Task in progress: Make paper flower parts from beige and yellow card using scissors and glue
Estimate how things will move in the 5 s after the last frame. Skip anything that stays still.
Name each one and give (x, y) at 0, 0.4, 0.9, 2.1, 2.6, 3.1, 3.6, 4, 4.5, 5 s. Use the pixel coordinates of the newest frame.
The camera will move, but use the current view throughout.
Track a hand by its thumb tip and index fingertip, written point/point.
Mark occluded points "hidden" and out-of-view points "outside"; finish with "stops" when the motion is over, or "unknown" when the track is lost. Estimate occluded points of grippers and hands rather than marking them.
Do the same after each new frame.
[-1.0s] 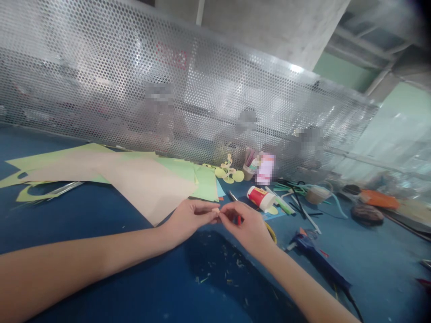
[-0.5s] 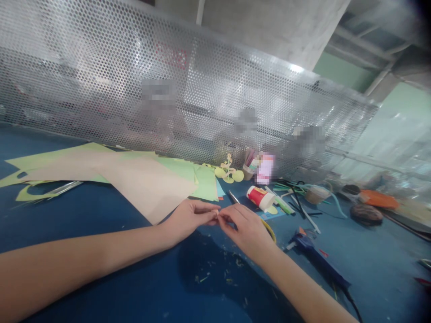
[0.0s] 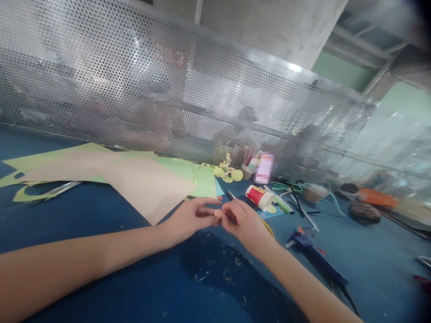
left hand: (220, 219)/(224, 204) (220, 214)/(223, 206) (219, 219)/(227, 211) (221, 217)/(224, 213) (220, 216)/(219, 208) (219, 210)/(222, 203) (219, 212)/(223, 206) (219, 215)/(223, 209) (220, 212)/(223, 206) (219, 214)/(215, 206)
right hand: (225, 214)/(223, 219) (226, 211)/(222, 212) (225, 216)/(221, 219) (225, 217)/(223, 217) (223, 217)/(222, 219) (228, 209)/(225, 208) (226, 212)/(223, 212) (225, 214)/(223, 216) (225, 211)/(223, 211) (224, 212)/(221, 213)

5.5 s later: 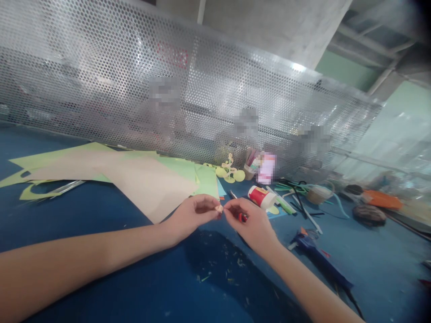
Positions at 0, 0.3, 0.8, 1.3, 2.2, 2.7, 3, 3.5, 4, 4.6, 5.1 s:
right hand: (228, 211)/(225, 211) (228, 213)/(225, 212) (227, 217)/(226, 218) (228, 210)/(224, 207) (228, 217)/(224, 218) (227, 213)/(223, 214) (227, 211)/(225, 208) (227, 211)/(223, 210) (226, 214)/(221, 215) (226, 216)/(223, 219) (226, 212)/(222, 206)

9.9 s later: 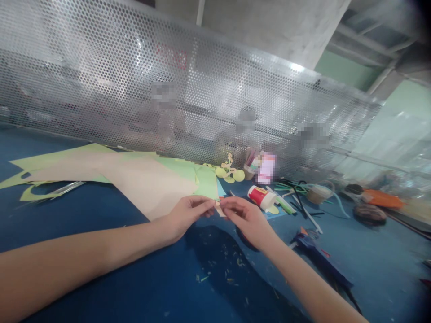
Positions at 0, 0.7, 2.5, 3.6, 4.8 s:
small rolled beige paper strip: (219, 207) (224, 203) (216, 193) (222, 197) (229, 206)
scissors with red and yellow handles: (242, 223) (242, 223) (265, 227) hidden (249, 214)
left hand: (217, 204)/(219, 209) (220, 215)/(221, 204) (217, 192)/(217, 194) (223, 199)/(221, 200) (230, 208)/(231, 204)
right hand: (223, 211)/(221, 204) (222, 210)/(219, 206) (263, 235)/(257, 245) unknown

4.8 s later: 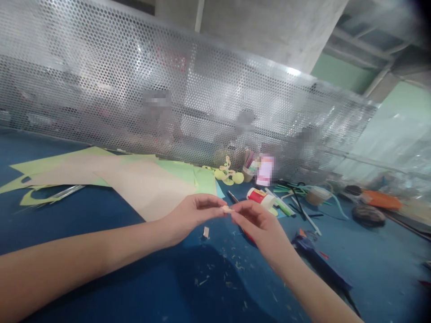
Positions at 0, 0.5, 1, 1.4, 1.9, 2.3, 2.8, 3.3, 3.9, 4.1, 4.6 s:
small rolled beige paper strip: (226, 210) (226, 210) (226, 210) (229, 213) (228, 215) stops
left hand: (226, 212)/(228, 208) (228, 216)/(229, 206) (230, 218)/(231, 208) (230, 221)/(235, 213) (227, 220)/(233, 215) (229, 222)/(233, 217) (230, 225)/(232, 219) stops

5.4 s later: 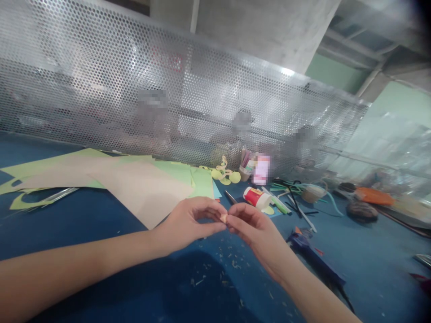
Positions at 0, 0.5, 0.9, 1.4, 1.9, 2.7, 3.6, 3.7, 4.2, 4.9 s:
left hand: (225, 227)/(228, 218) (224, 222)/(227, 216) (224, 223)/(227, 218) (225, 221)/(226, 216) (224, 219)/(226, 215) (226, 222)/(228, 217) (224, 218)/(225, 212) (223, 217)/(225, 212) (223, 222)/(224, 215) (226, 217)/(227, 212)

